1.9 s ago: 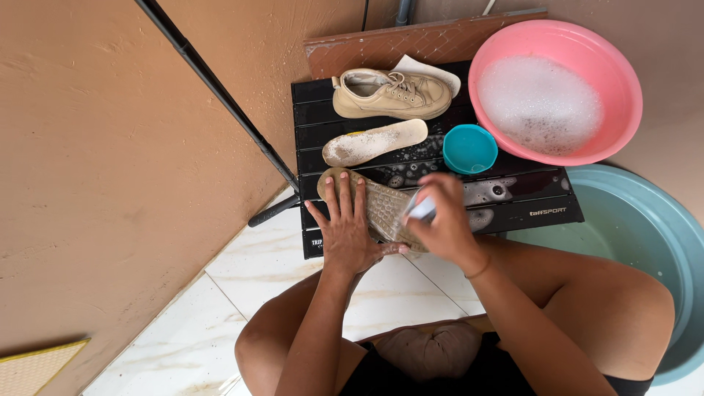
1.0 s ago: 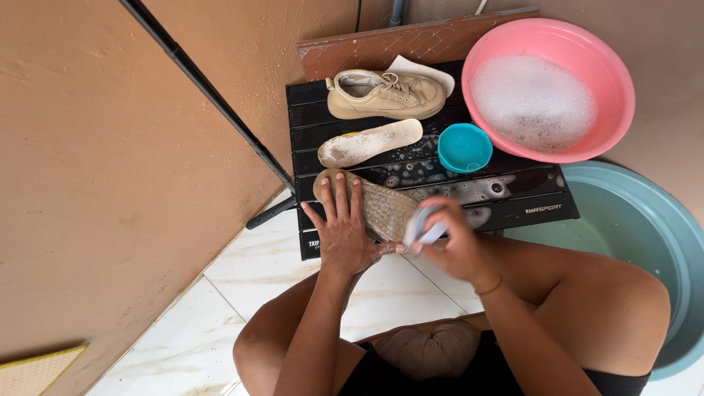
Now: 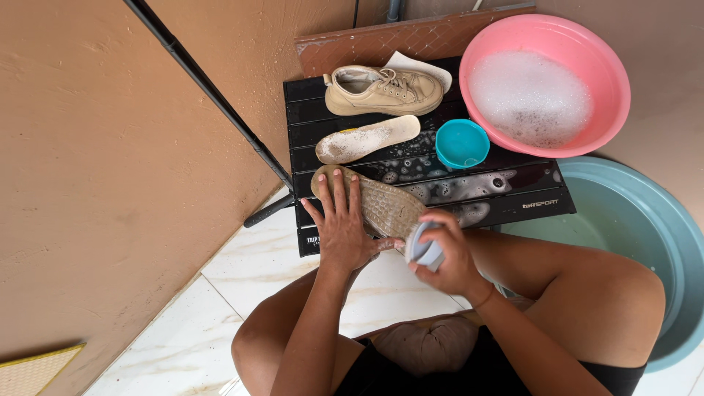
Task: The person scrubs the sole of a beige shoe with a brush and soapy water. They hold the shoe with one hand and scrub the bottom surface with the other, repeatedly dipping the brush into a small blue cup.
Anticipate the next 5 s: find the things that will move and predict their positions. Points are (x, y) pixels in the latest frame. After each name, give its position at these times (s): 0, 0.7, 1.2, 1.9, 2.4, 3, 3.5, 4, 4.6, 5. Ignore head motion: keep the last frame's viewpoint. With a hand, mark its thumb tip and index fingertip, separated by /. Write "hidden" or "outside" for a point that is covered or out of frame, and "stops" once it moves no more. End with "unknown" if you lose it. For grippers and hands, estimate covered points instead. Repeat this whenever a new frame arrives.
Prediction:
beige shoe with textured sole: (371, 202) (371, 204) (370, 202) (372, 203) (369, 206) (380, 200) (382, 201) (382, 201) (387, 195) (387, 194)
pale blue scrub brush: (424, 245) (447, 220) (440, 218) (445, 215) (438, 233) (423, 218) (406, 196) (405, 195) (408, 189) (396, 230)
left hand: (407, 248)/(356, 177) (411, 253)/(373, 181) (411, 250)/(374, 182) (411, 253)/(375, 184) (399, 235)/(349, 201) (406, 259)/(379, 205) (403, 261)/(381, 205) (404, 261)/(381, 203) (414, 261)/(374, 188) (401, 262)/(372, 188)
right hand: (406, 263)/(422, 243) (428, 225)/(451, 206) (425, 224)/(447, 204) (432, 223)/(450, 198) (424, 244)/(436, 216) (403, 230)/(421, 211) (392, 214)/(403, 196) (391, 209)/(396, 187) (399, 202)/(398, 182) (390, 251)/(381, 228)

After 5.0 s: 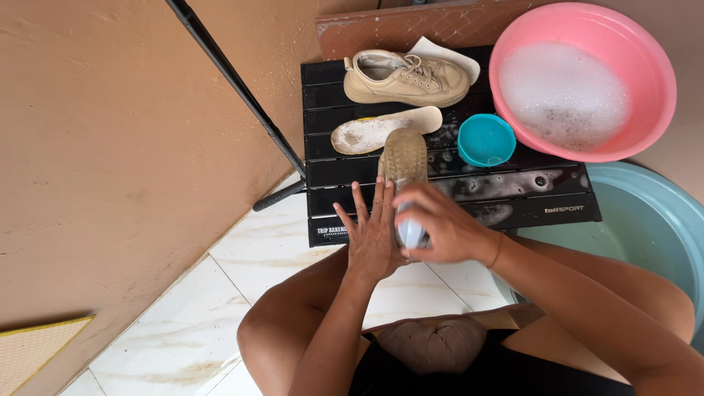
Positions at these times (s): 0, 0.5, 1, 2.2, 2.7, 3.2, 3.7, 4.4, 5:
pale blue scrub brush: (410, 228) (417, 217) (414, 240) (418, 208) (436, 176) (410, 238) (438, 181) (415, 225) (418, 242)
left hand: (414, 260)/(389, 182) (425, 259)/(388, 182) (421, 257)/(388, 182) (424, 255)/(395, 193) (427, 251)/(396, 192) (425, 249)/(396, 195) (428, 248)/(396, 194) (427, 247)/(396, 196) (422, 245)/(395, 194)
right hand: (403, 249)/(396, 224) (404, 234)/(408, 209) (405, 261)/(401, 237) (408, 226)/(405, 201) (425, 192)/(424, 170) (403, 262)/(401, 248) (430, 194)/(426, 175) (407, 246)/(404, 219) (407, 264)/(404, 243)

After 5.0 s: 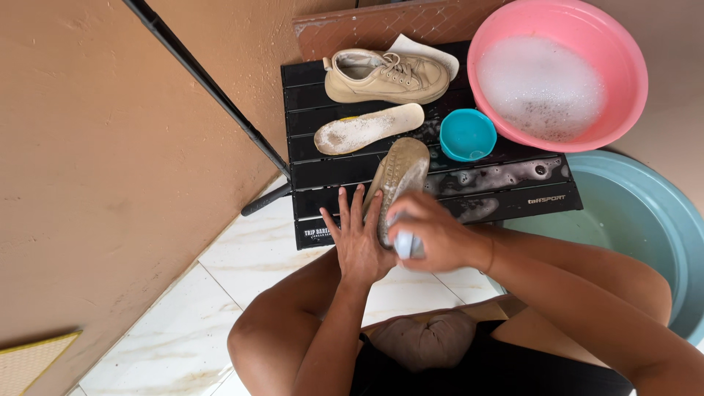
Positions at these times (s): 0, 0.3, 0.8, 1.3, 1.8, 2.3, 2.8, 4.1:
pale blue scrub brush: (406, 240) (408, 243) (413, 176) (400, 205) (387, 230) (393, 176) (405, 201) (407, 187)
left hand: (410, 242)/(381, 192) (410, 242)/(379, 194) (420, 245)/(370, 188) (415, 244)/(365, 188) (410, 243)/(372, 194) stops
right hand: (395, 262)/(392, 242) (403, 264)/(396, 246) (401, 190)/(403, 170) (394, 224)/(386, 200) (383, 252)/(372, 233) (385, 192)/(382, 166) (397, 220)/(391, 196) (401, 203)/(396, 182)

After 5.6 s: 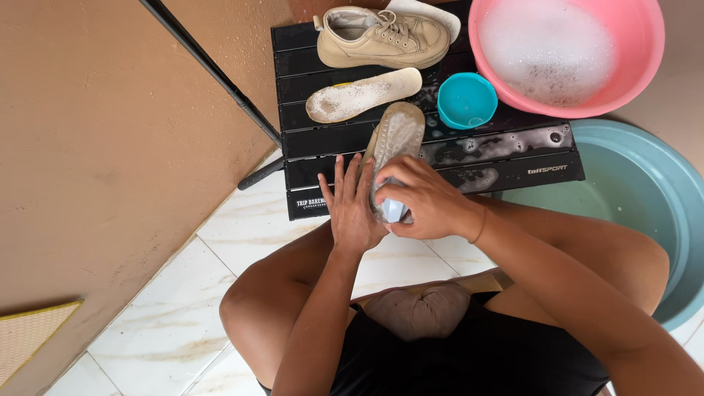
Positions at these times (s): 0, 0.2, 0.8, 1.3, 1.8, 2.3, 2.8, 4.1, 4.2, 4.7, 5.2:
beige shoe with textured sole: (395, 161) (392, 162) (393, 162) (388, 171) stops
pale blue scrub brush: (394, 205) (415, 150) (400, 164) (426, 148) (392, 191) (396, 156) (402, 130) (396, 152) (378, 199) (386, 156) (395, 123)
left hand: (404, 213)/(372, 161) (412, 211)/(375, 159) (405, 224)/(370, 160) (404, 224)/(368, 171) (407, 220)/(369, 172) (404, 214)/(368, 172) (405, 214)/(368, 173) (405, 214)/(366, 172) (400, 216)/(366, 177) (408, 213)/(366, 170) (408, 212)/(366, 171)
right hand: (389, 223)/(380, 203) (404, 163)/(407, 139) (381, 179)/(394, 148) (405, 164)/(418, 144) (378, 217)/(375, 185) (381, 173)/(388, 147) (391, 148)/(394, 125) (383, 166)/(388, 141) (376, 221)/(368, 201) (380, 174)/(376, 149) (383, 141)/(384, 114)

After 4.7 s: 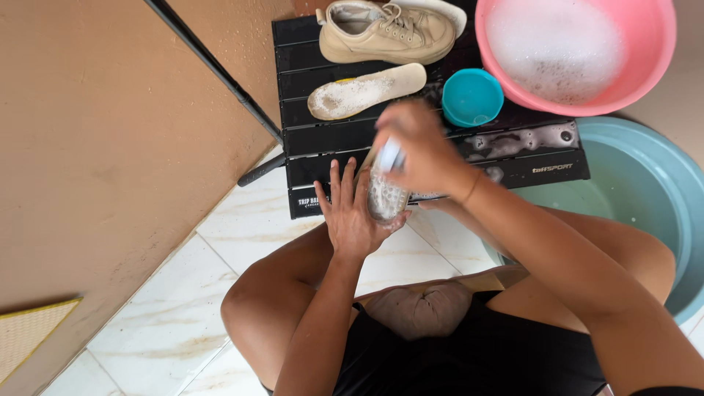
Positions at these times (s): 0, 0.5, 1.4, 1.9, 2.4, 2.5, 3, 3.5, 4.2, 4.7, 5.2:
beige shoe with textured sole: (389, 168) (391, 170) (388, 190) (389, 191) (389, 188) (390, 191) (390, 188) (391, 184) stops
pale blue scrub brush: (389, 155) (399, 121) (393, 151) (385, 164) (382, 184) (396, 166) (393, 196) (423, 144) (408, 174) (423, 157) (399, 208)
left hand: (410, 213)/(369, 169) (411, 211)/(369, 170) (413, 223)/(366, 192) (414, 217)/(371, 171) stops
right hand: (383, 173)/(380, 148) (387, 139)/(388, 112) (381, 166)/(385, 145) (376, 184)/(370, 156) (368, 205)/(366, 176) (386, 185)/(383, 156) (380, 220)/(380, 191) (403, 155)/(418, 134) (390, 192)/(400, 168) (409, 172)/(414, 154) (387, 229)/(384, 205)

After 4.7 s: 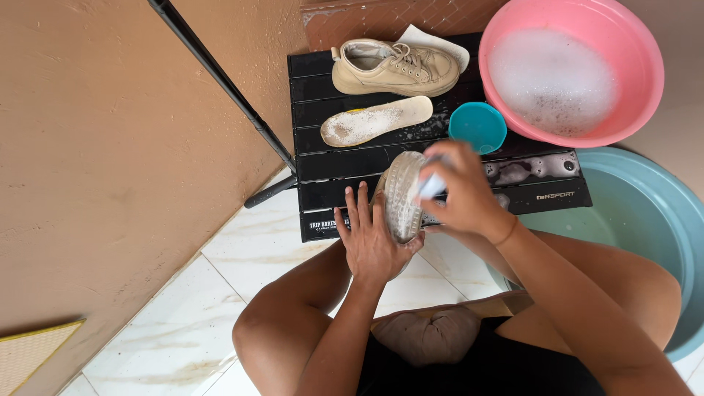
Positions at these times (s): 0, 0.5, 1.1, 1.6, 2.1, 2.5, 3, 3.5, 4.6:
pale blue scrub brush: (431, 184) (409, 233) (411, 224) (435, 193) (425, 231) (438, 181) (415, 185) (401, 188) (403, 183)
left hand: (428, 237)/(381, 195) (414, 237)/(381, 194) (418, 248)/(391, 187) (424, 249)/(392, 185) (424, 251)/(392, 186) (429, 247)/(392, 185) (425, 245)/(391, 186) (426, 243)/(383, 187) (427, 243)/(381, 188)
right hand: (418, 197)/(423, 180) (397, 253)/(394, 229) (396, 241)/(401, 208) (416, 207)/(428, 184) (410, 253)/(413, 233) (422, 194)/(433, 178) (398, 208)/(414, 178) (387, 216)/(391, 177) (382, 199)/(399, 171)

